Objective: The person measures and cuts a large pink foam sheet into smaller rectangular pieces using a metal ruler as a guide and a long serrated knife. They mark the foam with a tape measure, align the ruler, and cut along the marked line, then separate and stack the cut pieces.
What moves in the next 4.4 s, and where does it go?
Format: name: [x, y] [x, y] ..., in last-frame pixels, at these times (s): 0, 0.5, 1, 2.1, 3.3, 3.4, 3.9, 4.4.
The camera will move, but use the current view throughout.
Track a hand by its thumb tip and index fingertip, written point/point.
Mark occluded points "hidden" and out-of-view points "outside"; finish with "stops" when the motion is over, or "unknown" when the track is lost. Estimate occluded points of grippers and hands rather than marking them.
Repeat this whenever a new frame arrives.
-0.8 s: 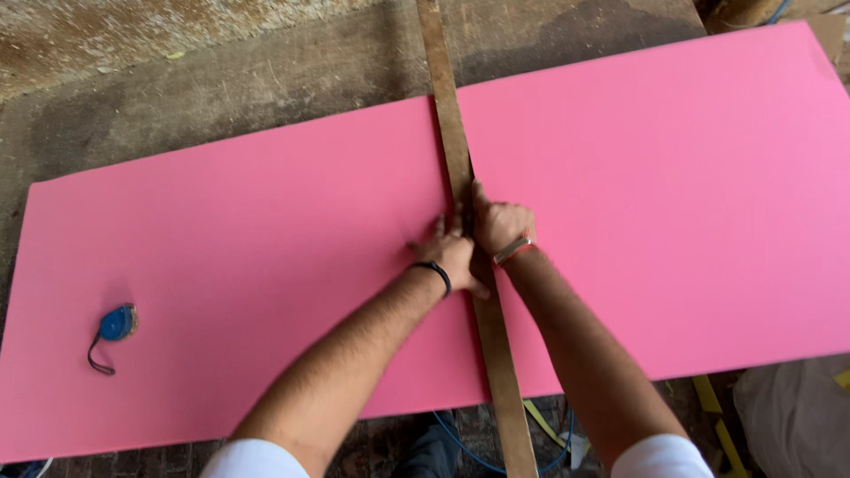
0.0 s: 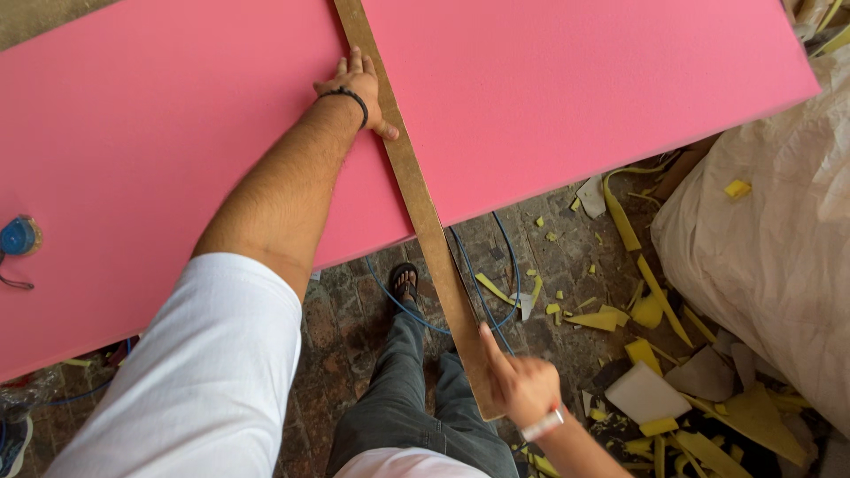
long wooden straightedge: [386, 117] [402, 121] [407, 111] [390, 114] [563, 53] [566, 46] [599, 56] [599, 56]
long serrated knife: [470, 289] [385, 12] outside [462, 286] [598, 117] [604, 117] outside outside
left hand: [400, 143]/[367, 49] [407, 150]/[376, 59] [414, 153]/[380, 68] [398, 139]/[360, 49] [396, 230]/[364, 183] [391, 225]/[362, 182] [365, 89]/[331, 46] [373, 95]/[336, 50]
right hand: [494, 367]/[489, 327] [416, 95]/[413, 57] outside [483, 359]/[475, 318] [603, 183]/[596, 186] [615, 183]/[612, 184] [418, 67]/[430, 20] [378, 13]/outside

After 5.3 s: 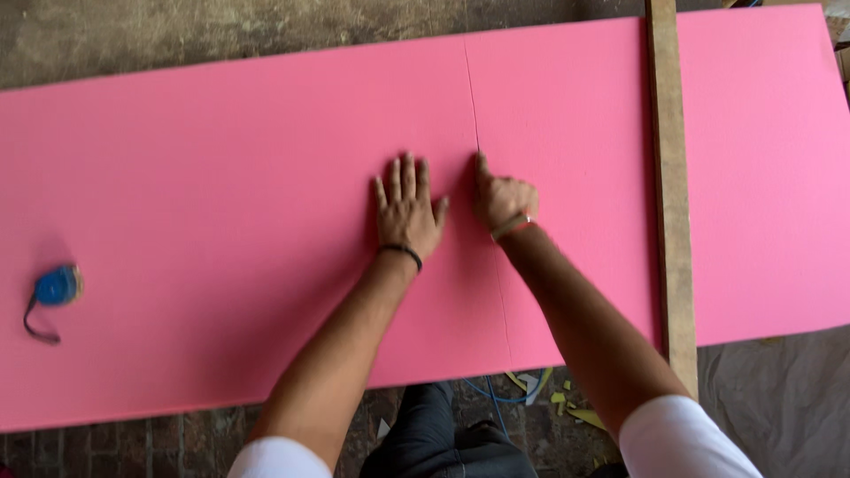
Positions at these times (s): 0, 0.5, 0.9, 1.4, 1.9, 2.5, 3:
long serrated knife: [478, 149] [488, 227] [501, 335] [501, 382] [507, 251] [461, 46] [467, 95]
left hand: [452, 204]/[422, 158] [464, 279]/[434, 235] [464, 267]/[433, 222] [461, 269]/[432, 224] [453, 240]/[425, 196] [446, 115]/[420, 70] [447, 111]/[422, 66]
right hand: [481, 189]/[482, 151] [492, 264]/[493, 229] [503, 378]/[507, 345] [512, 457]/[517, 427] [513, 340]/[527, 310] [469, 127]/[475, 94] [477, 140]/[474, 104]

